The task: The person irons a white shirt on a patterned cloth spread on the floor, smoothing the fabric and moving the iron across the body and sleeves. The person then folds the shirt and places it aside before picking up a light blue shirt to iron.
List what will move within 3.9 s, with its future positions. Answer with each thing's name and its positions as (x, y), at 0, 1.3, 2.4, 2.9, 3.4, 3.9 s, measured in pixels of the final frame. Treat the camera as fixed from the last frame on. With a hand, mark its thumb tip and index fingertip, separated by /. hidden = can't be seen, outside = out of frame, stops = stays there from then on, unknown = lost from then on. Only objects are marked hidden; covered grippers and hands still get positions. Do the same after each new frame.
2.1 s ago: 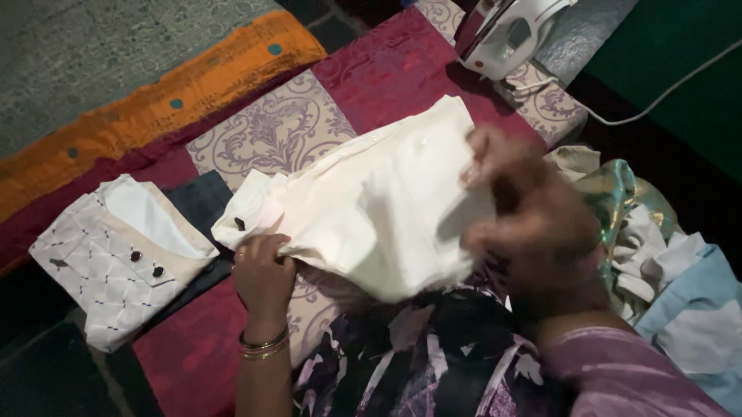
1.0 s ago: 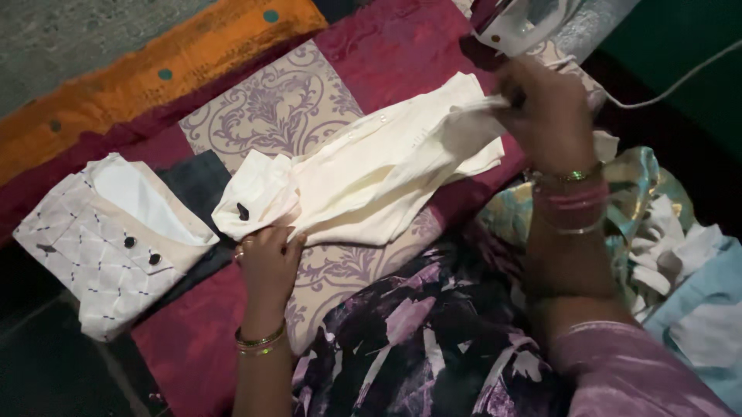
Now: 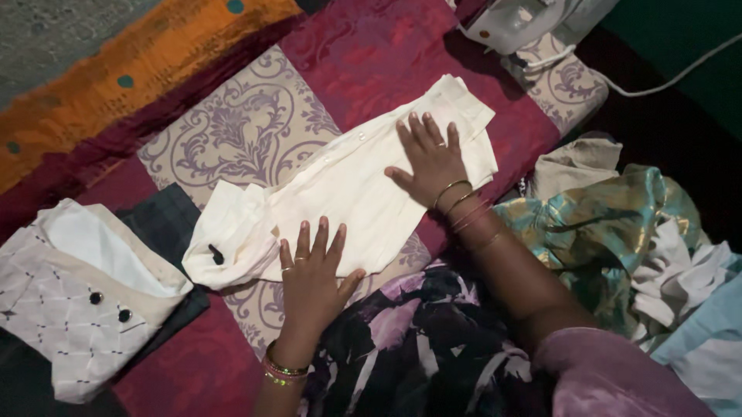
white electric iron: (527, 21) (371, 226) (378, 200) (414, 205) (412, 197) (422, 209)
left hand: (364, 272)/(341, 226) (335, 261)/(288, 226) (334, 260)/(284, 224) (335, 256)/(297, 219) (336, 244)/(315, 207) (339, 238)/(316, 202)
right hand: (392, 171)/(408, 123) (370, 230)/(359, 178) (373, 198)/(369, 145) (408, 200)/(407, 147) (403, 193)/(404, 140) (414, 205)/(413, 153)

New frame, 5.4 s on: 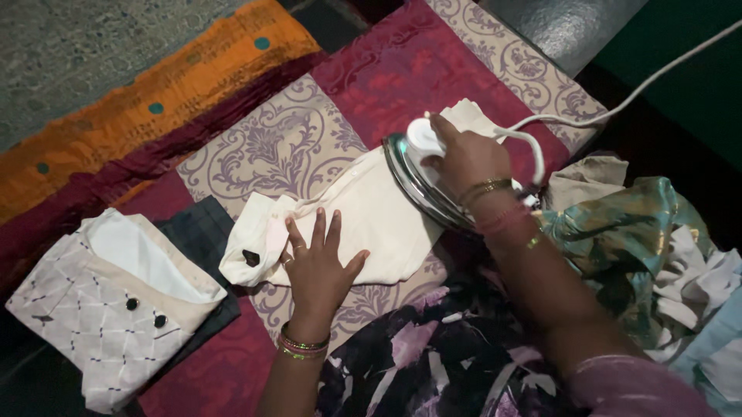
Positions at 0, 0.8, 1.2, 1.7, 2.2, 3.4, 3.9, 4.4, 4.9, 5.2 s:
white electric iron: (438, 171) (446, 163) (458, 193) (446, 187) (429, 206) (408, 222) (408, 202) (463, 246) (565, 134) (562, 40)
left hand: (366, 255)/(335, 212) (371, 257)/(321, 208) (369, 260)/(319, 209) (366, 258)/(316, 209) (357, 252)/(311, 208) (360, 256)/(300, 206) (361, 257)/(306, 205) (357, 255)/(305, 206) (349, 249)/(305, 208) (393, 227)/(372, 191)
right hand: (427, 164)/(435, 115) (439, 149)/(455, 108) (453, 182)/(460, 139) (442, 185)/(448, 139) (419, 214)/(409, 167) (391, 221)/(394, 176) (395, 206)/(402, 160) (460, 252)/(439, 210) (575, 130)/(611, 85) (571, 39)/(635, 9)

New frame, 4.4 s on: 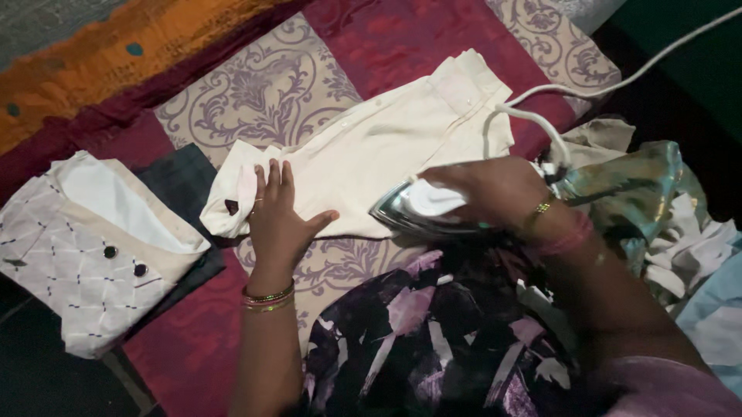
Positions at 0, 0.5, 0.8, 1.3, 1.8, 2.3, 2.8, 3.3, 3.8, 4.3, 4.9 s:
cream-white shirt: (359, 162) (359, 162) (359, 162) (359, 162) (359, 162) (359, 162) (362, 180) (372, 169) (360, 178) (402, 114) (433, 130)
white electric iron: (446, 208) (568, 88) outside outside outside outside outside outside stops
left hand: (338, 216)/(284, 162) (329, 209)/(284, 165) (376, 188)/(355, 148) (427, 182)/(402, 132) (418, 191)/(390, 137) (296, 252)/(280, 247) (280, 238)/(269, 235) (265, 222)/(217, 192) (256, 223)/(258, 203) (427, 142)/(391, 114) (385, 164)/(356, 147)
right hand: (442, 214)/(423, 169) (572, 87)/(615, 38) outside outside (491, 13)/outside outside outside (509, 82)/(512, 73) (478, 99)/(491, 86) (476, 105)/(483, 92) (492, 103)/(496, 106)

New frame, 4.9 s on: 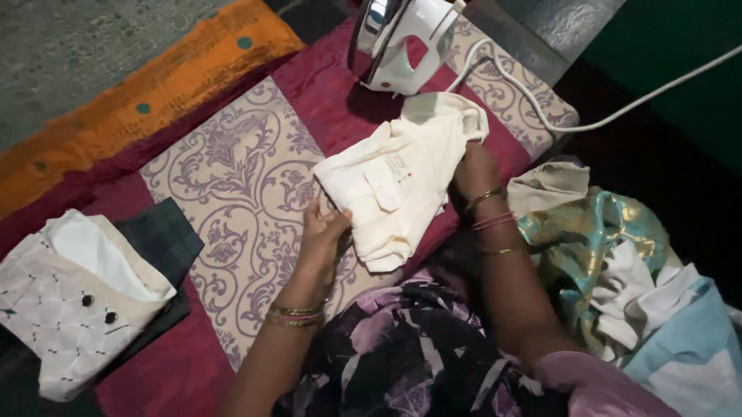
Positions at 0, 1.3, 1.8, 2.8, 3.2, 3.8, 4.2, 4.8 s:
cream-white shirt: (394, 180) (74, 280) (39, 300) stops
light blue and white shirt: (693, 359) (693, 359) (693, 359) outside (264, 197) (301, 213) (158, 155) (245, 190)
left hand: (347, 214)/(324, 197) (149, 319)/(141, 273) (299, 300)/(287, 255) (472, 290)/(484, 241) (184, 237)/(196, 202) (175, 242)/(173, 240) (110, 259)/(138, 215) (150, 258)/(194, 213)
right hand: (453, 151)/(459, 153) (261, 302)/(258, 299) (286, 299)/(270, 272) outside (318, 287)/(282, 263) (398, 165)/(385, 153) unknown

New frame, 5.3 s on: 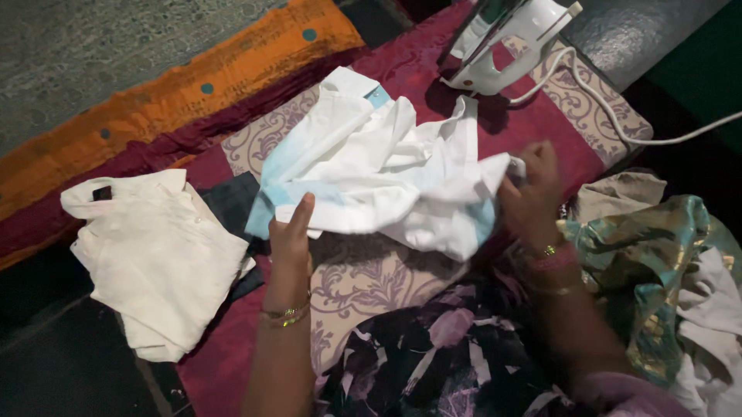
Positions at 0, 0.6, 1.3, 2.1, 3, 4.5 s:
light blue and white shirt: (377, 174) (370, 169) (288, 51) (362, 125) stops
left hand: (312, 202)/(312, 189) (307, 246)/(300, 228) (191, 115)/(163, 95) (335, 228)/(322, 227) (389, 240)/(368, 209) (385, 244)/(368, 213)
right hand: (489, 177)/(501, 172) (479, 195)/(462, 181) unknown

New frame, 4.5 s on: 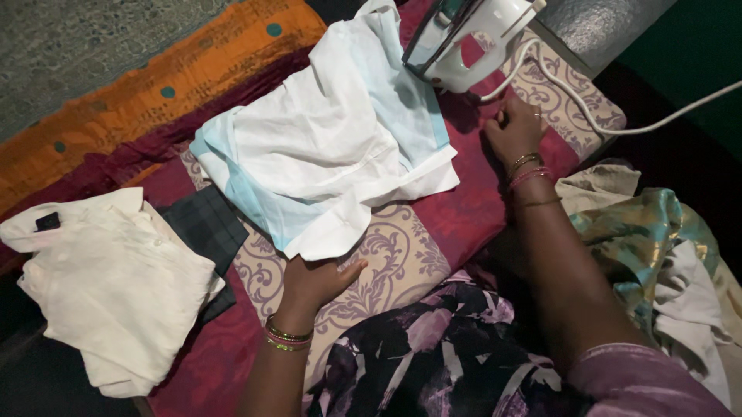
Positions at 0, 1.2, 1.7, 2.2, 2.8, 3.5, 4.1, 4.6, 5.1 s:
light blue and white shirt: (327, 139) (327, 128) (331, 114) (330, 109) (326, 109) (318, 115) (324, 120) (321, 124) (315, 135)
left hand: (365, 261)/(346, 229) (336, 153)/(328, 133) (338, 115)/(332, 99) (341, 117)/(332, 104) (333, 108)/(326, 100) (332, 135)/(314, 131) (373, 208)/(342, 174) (326, 214)/(313, 200) (281, 240)/(289, 228)
right hand: (488, 120)/(499, 117) (481, 126)/(489, 114) (481, 128)/(489, 120) (480, 122)/(493, 121) (481, 120)/(492, 113) (448, 176)/(485, 115) (380, 236)/(373, 186) (409, 189)/(403, 159) (411, 204)/(396, 184)

